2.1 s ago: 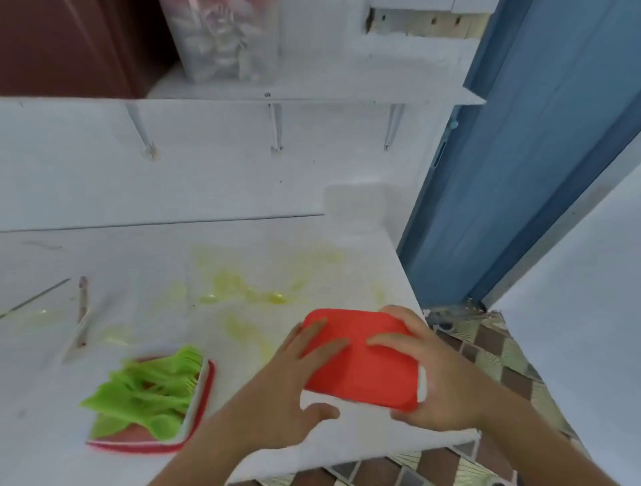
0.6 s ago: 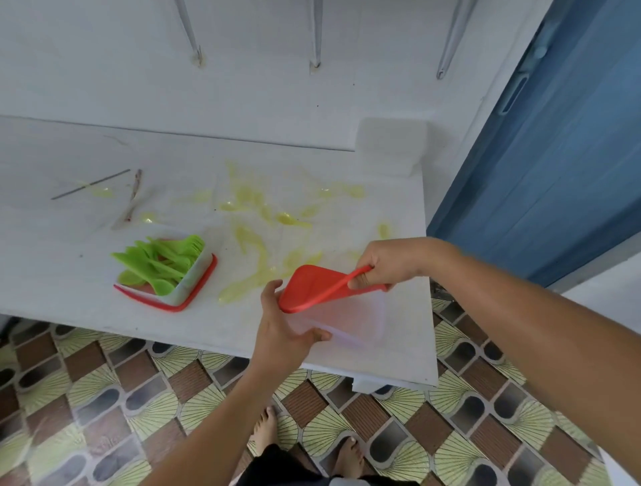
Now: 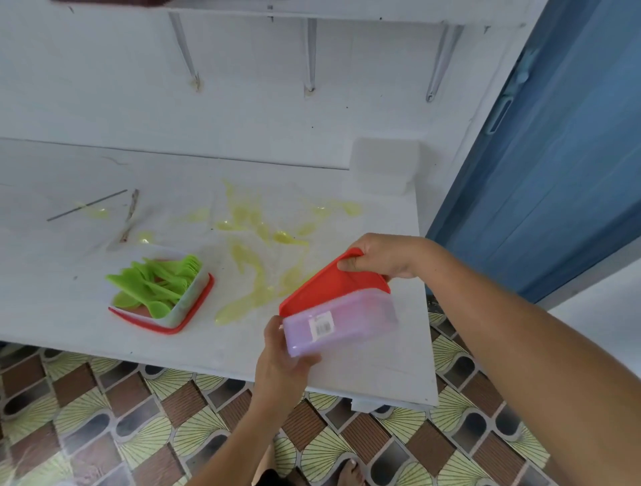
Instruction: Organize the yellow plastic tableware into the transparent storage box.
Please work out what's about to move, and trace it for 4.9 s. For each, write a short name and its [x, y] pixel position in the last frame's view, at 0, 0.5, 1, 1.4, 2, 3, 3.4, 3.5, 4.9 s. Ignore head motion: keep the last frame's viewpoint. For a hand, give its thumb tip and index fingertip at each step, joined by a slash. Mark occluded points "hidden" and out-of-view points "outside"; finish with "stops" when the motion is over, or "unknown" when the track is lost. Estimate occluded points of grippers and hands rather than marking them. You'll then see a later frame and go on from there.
red plastic lid: [330, 282] [348, 273] [368, 347] [358, 360] stops
transparent storage box: [339, 321] [354, 343] [347, 339] [349, 342] [361, 358] stops
yellow plastic spoon: [381, 250] [381, 250] [381, 250] [381, 250] [370, 238] hidden hidden hidden hidden
left hand: [314, 354]/[289, 319] [311, 357]/[302, 341] [301, 365]/[305, 345] [305, 370]/[310, 355] [276, 305]/[282, 290] [275, 253]/[283, 253] [273, 238]/[288, 245] [272, 237]/[287, 246] [272, 236]/[283, 241]
right hand: [338, 265]/[337, 273] [371, 242]/[367, 250] [388, 324]/[381, 311] [407, 293]/[394, 300] [376, 256]/[371, 250] [323, 258]/[314, 249] [359, 278]/[347, 276] [363, 266]/[350, 259] [305, 244]/[297, 246]

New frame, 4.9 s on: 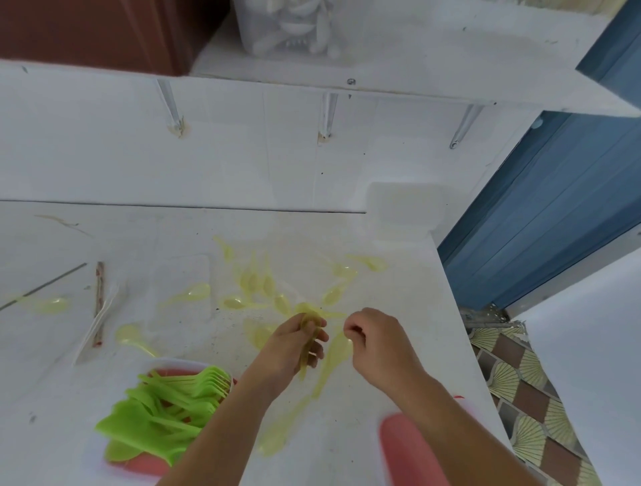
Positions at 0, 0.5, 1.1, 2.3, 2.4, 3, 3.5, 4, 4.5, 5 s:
bunch of yellow plastic spoons: [306, 341] [308, 355] [295, 352] [301, 317] [307, 316] [303, 307] [323, 309] [317, 292] [322, 293] [293, 303]
yellow plastic spoon: [371, 263] [371, 263] [371, 263] [371, 263] [371, 263] [371, 263] [371, 263] [371, 262] [346, 288] hidden
left hand: [312, 325]/[325, 329] [310, 329]/[325, 342] [295, 319]/[308, 323] [290, 299]/[318, 307] [294, 301]/[315, 303] [295, 287]/[310, 290] [317, 287]/[331, 281] [317, 274]/[326, 268] [318, 269]/[331, 268] [289, 278]/[305, 280]
right hand: [357, 334]/[350, 339] [324, 322]/[317, 326] [316, 338]/[323, 344] [309, 304]/[314, 312] [313, 305]/[319, 312] [344, 292]/[345, 293] [328, 300]/[326, 312] [381, 261]/[382, 254] [360, 281]/[349, 278] [354, 258]/[346, 249]

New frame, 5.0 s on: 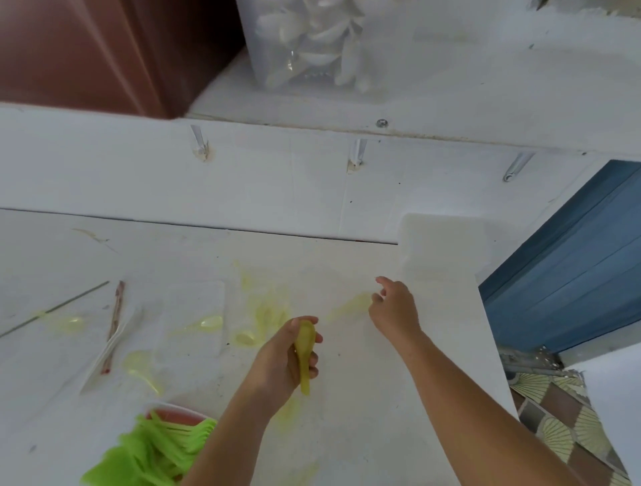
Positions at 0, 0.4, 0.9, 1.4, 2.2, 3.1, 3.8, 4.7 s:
bunch of yellow plastic spoons: [304, 353] [276, 364] [280, 411] [240, 360] [234, 374] [256, 405] [263, 407] [258, 382]
yellow plastic spoon: [356, 305] [393, 303] hidden hidden hidden hidden hidden hidden
left hand: [302, 323]/[321, 326] [272, 334]/[291, 333] [277, 373]/[296, 367] [232, 334]/[258, 320] [226, 348]/[245, 337] [252, 369]/[271, 366] [248, 364]/[285, 370] [243, 351]/[273, 349]
right hand: [380, 300]/[371, 287] [411, 310]/[396, 299] [287, 375]/[283, 376] [301, 346]/[295, 347] [280, 358]/[275, 356] [259, 363]/[266, 374] [256, 363]/[265, 370] [258, 344]/[269, 353]

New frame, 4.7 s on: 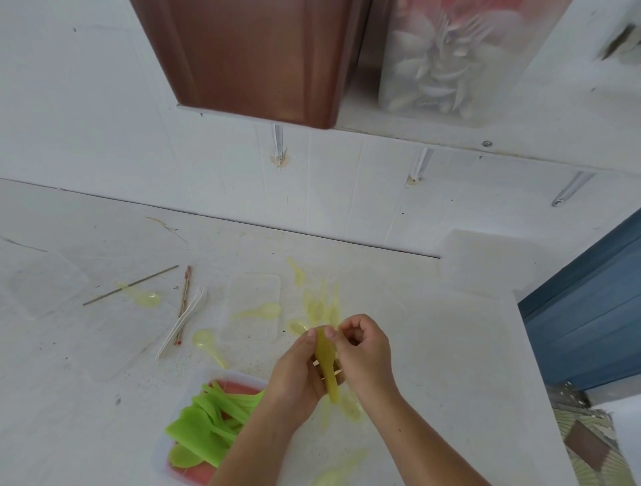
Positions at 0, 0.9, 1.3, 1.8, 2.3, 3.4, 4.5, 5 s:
bunch of yellow plastic spoons: [327, 361] [297, 338] [287, 337] [319, 350] [312, 347] [397, 460] [323, 440] [304, 439]
left hand: [315, 332]/[338, 334] [288, 315]/[302, 305] [284, 314]/[294, 303] [321, 328]/[327, 312] [303, 325]/[316, 311] [392, 428]/[405, 405] [318, 416]/[328, 387] [305, 417]/[308, 386]
right hand: [328, 327]/[338, 336] [334, 330]/[334, 317] [347, 309]/[346, 292] [324, 328]/[329, 317] [359, 401]/[358, 391] [404, 436]/[407, 431] [358, 424]/[358, 424] [317, 407]/[324, 430]

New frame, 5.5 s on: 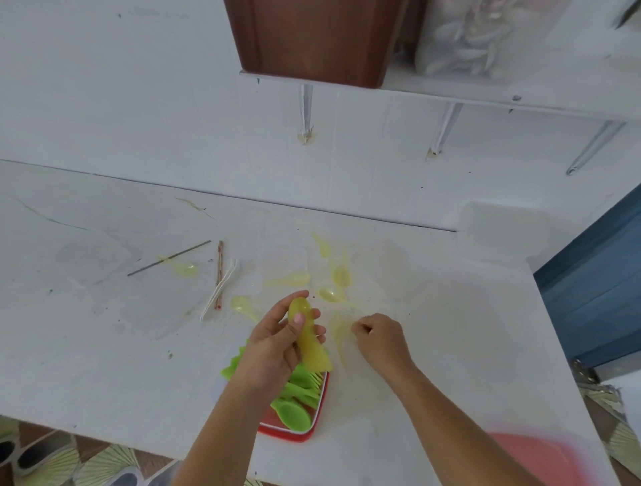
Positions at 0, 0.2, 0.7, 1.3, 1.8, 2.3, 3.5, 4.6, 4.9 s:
bunch of yellow plastic spoons: [307, 336] [319, 330] [318, 288] [295, 260] [284, 269] [284, 264] [266, 252] [268, 272] [272, 270]
yellow plastic spoon: [322, 246] [322, 246] [322, 246] [322, 246] [322, 246] [322, 246] [319, 241] [295, 279] hidden
left hand: [302, 318]/[308, 297] [314, 312]/[320, 294] [312, 272]/[317, 258] [292, 242]/[300, 234] [283, 245]/[304, 247] [284, 249]/[299, 240] [269, 236]/[282, 235] [277, 263]/[283, 248] [284, 262]/[287, 244]
right hand: [362, 330]/[356, 342] [336, 311]/[340, 308] [356, 269]/[338, 253] [357, 254]/[348, 254] [311, 256]/[293, 261] [298, 255]/[297, 249] [307, 237]/[313, 231] [288, 259]/[285, 256] [287, 252]/[279, 248]

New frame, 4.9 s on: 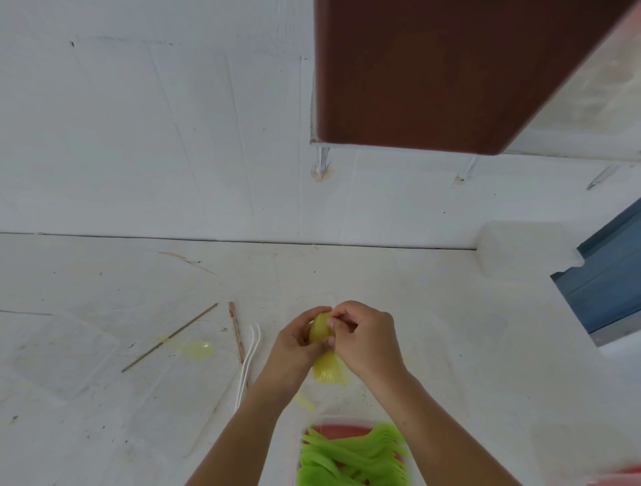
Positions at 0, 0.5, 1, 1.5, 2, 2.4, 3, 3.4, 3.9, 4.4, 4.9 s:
bunch of yellow plastic spoons: [324, 349] [320, 348] [318, 342] [320, 347] [307, 347] [332, 349] [560, 449] outside outside hidden hidden
yellow plastic spoon: [398, 401] [398, 401] [398, 401] [398, 401] [398, 401] [401, 359] hidden hidden hidden hidden hidden
left hand: [339, 338]/[333, 311] [332, 338]/[329, 311] [320, 330]/[322, 310] [327, 335]/[323, 314] [310, 337]/[310, 314] [339, 339]/[337, 313] [601, 449]/[587, 404] outside outside [371, 388]/[378, 377] [281, 400]/[284, 391]
right hand: [336, 322]/[330, 321] [332, 338]/[325, 331] [377, 350]/[375, 355] [331, 334]/[324, 343] [391, 367]/[383, 367] [399, 365]/[396, 371] [565, 452]/[557, 434] outside outside [473, 380]/[449, 370] [352, 346]/[340, 348]

